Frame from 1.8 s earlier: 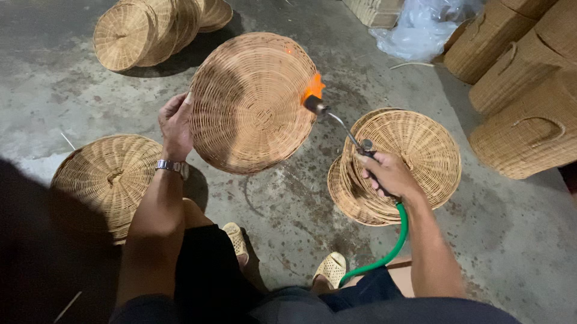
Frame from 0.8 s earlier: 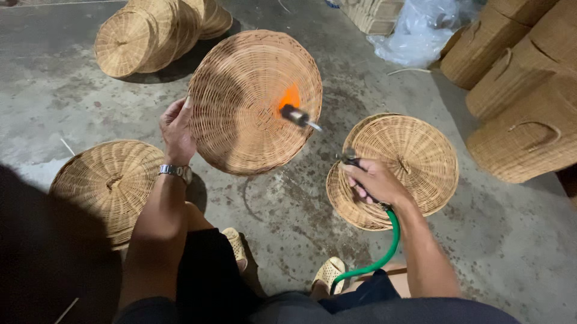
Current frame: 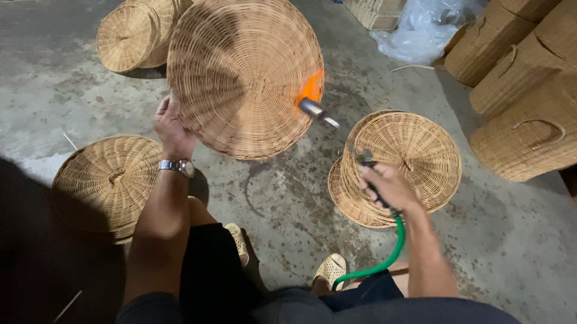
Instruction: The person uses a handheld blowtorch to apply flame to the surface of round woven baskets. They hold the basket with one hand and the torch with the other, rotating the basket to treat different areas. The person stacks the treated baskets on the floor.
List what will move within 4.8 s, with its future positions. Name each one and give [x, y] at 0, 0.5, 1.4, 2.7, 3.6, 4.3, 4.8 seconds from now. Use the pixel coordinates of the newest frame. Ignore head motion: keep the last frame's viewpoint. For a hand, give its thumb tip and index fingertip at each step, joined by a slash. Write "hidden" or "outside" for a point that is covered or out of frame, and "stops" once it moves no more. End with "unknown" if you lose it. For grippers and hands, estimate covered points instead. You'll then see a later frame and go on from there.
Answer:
blowtorch with green hose: [361, 159] [360, 171] [383, 148] [354, 170] [342, 182] [340, 178] [359, 162]
round woven basket lid: [247, 77] [240, 76] [278, 173] [273, 148] [282, 120] [277, 105] [268, 98]
left hand: [170, 96]/[178, 94] [165, 95]/[171, 92] [281, 157]/[289, 152] [240, 126]/[236, 132] [227, 112]/[231, 113] [217, 111]/[222, 105] [208, 108]/[213, 103]
right hand: [360, 168]/[364, 184] [359, 180]/[364, 197] [380, 157]/[379, 170] [349, 175]/[352, 191] [340, 190]/[342, 207] [334, 181]/[335, 199] [354, 168]/[356, 185]

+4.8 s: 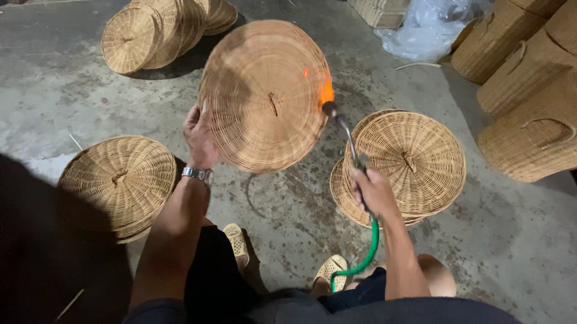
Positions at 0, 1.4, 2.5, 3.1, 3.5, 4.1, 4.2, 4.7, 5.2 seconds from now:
blowtorch with green hose: [357, 162] [392, 123] [333, 183] [347, 188] [325, 182] [345, 163] [346, 160] [348, 168] [363, 162]
round woven basket lid: [266, 97] [314, 152] [289, 109] [247, 77] [259, 77] [257, 82] [259, 84] [264, 91] [267, 104]
left hand: [205, 107]/[211, 102] [237, 118]/[224, 94] [225, 110]/[232, 107] [180, 101]/[189, 97] [190, 100]/[201, 101] [187, 99]/[195, 101] [188, 99]/[196, 101] [194, 96]/[202, 102] [204, 97]/[207, 108]
right hand: [352, 168]/[354, 185] [366, 148]/[384, 140] [329, 191]/[340, 205] [343, 197]/[349, 213] [323, 189]/[332, 203] [343, 169]/[347, 187] [340, 167]/[344, 186] [347, 177]/[350, 193] [356, 170]/[358, 187]

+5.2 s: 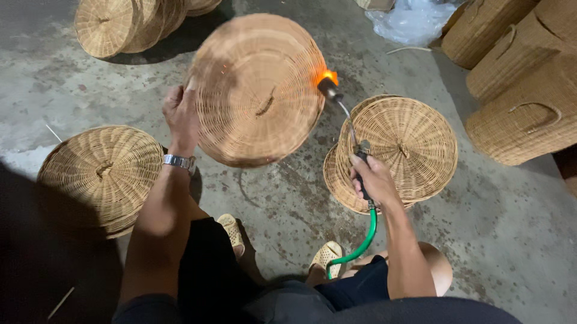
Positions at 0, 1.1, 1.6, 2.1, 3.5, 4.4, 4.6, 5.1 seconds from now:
blowtorch with green hose: [358, 151] [352, 143] [343, 163] [360, 142] [350, 176] [510, 205] [513, 225] [477, 201]
round woven basket lid: [258, 92] [262, 126] [265, 117] [261, 133] [236, 69] [494, 118] outside outside
left hand: [191, 84]/[194, 96] [224, 95]/[221, 103] [223, 95]/[222, 109] [232, 104]/[232, 114] [188, 90]/[196, 87] [324, 117]/[333, 111] [362, 129]/[367, 126] [459, 204]/[457, 203]
right hand: [351, 160]/[352, 177] [349, 152]/[353, 169] [339, 170]/[345, 186] [353, 148]/[358, 165] [352, 185]/[358, 200] [498, 205]/[484, 214] [496, 223]/[482, 233] [465, 207]/[448, 211]

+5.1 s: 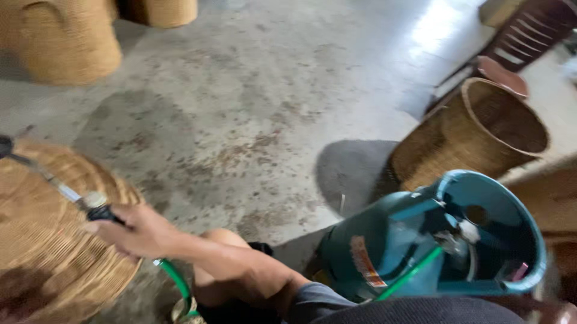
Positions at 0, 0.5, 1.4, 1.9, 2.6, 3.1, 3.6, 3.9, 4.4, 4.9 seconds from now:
blowtorch with green hose: [92, 208] [78, 208] [294, 134] [199, 159] [89, 229] outside outside outside outside outside
left hand: [134, 168]/[135, 166] [142, 174]/[139, 176] [54, 317]/outside outside outside outside outside outside outside unknown
right hand: [95, 230]/[106, 238] [84, 235]/[93, 244] [283, 152]/[287, 152] [195, 175]/[206, 179] [97, 243]/[118, 242] outside/[48, 323] outside outside outside outside

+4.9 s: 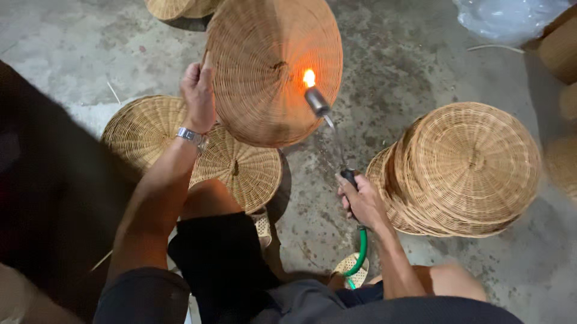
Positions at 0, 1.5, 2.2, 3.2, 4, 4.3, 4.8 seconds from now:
blowtorch with green hose: [346, 171] [365, 161] [367, 160] [374, 142] [406, 154] [411, 153] [415, 172]
round woven basket lid: [275, 68] [286, 72] [292, 101] [289, 120] [282, 116] [279, 107] [277, 80]
left hand: [207, 64]/[210, 71] [215, 64]/[222, 68] [239, 73]/[238, 88] [264, 87]/[263, 89] [254, 81]/[248, 82] [235, 73]/[234, 79] [204, 65]/[211, 63]
right hand: [340, 183]/[340, 190] [358, 165]/[357, 180] [362, 163]/[363, 179] [366, 152]/[373, 168] [398, 163]/[404, 179] [405, 161]/[409, 177] [409, 182]/[411, 197]

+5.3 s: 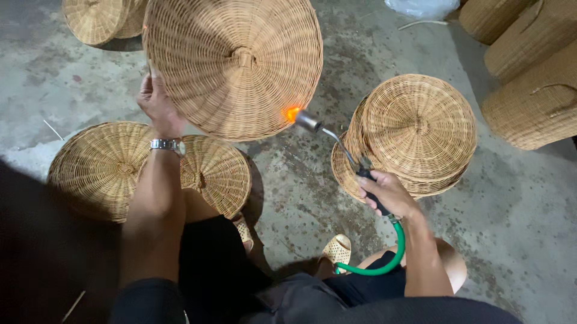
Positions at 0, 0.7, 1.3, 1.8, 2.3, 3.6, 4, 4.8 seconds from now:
blowtorch with green hose: [360, 168] [387, 129] [381, 103] [350, 115] [342, 149] [329, 179] [344, 169] [357, 156]
round woven basket lid: [234, 56] [260, 62] [295, 115] [297, 162] [280, 108] [243, 50] [237, 48] [250, 68]
left hand: [154, 72]/[162, 69] [173, 71]/[180, 67] [219, 88]/[197, 58] [290, 121]/[285, 120] [239, 97]/[241, 93] [176, 67]/[181, 63] [167, 67]/[169, 64] [176, 67]/[177, 65]
right hand: [359, 177]/[362, 189] [366, 142]/[369, 144] [353, 123]/[369, 119] [336, 136]/[347, 136] [335, 162]/[337, 179] [327, 188]/[332, 204] [340, 174]/[340, 189] [353, 164]/[351, 179]

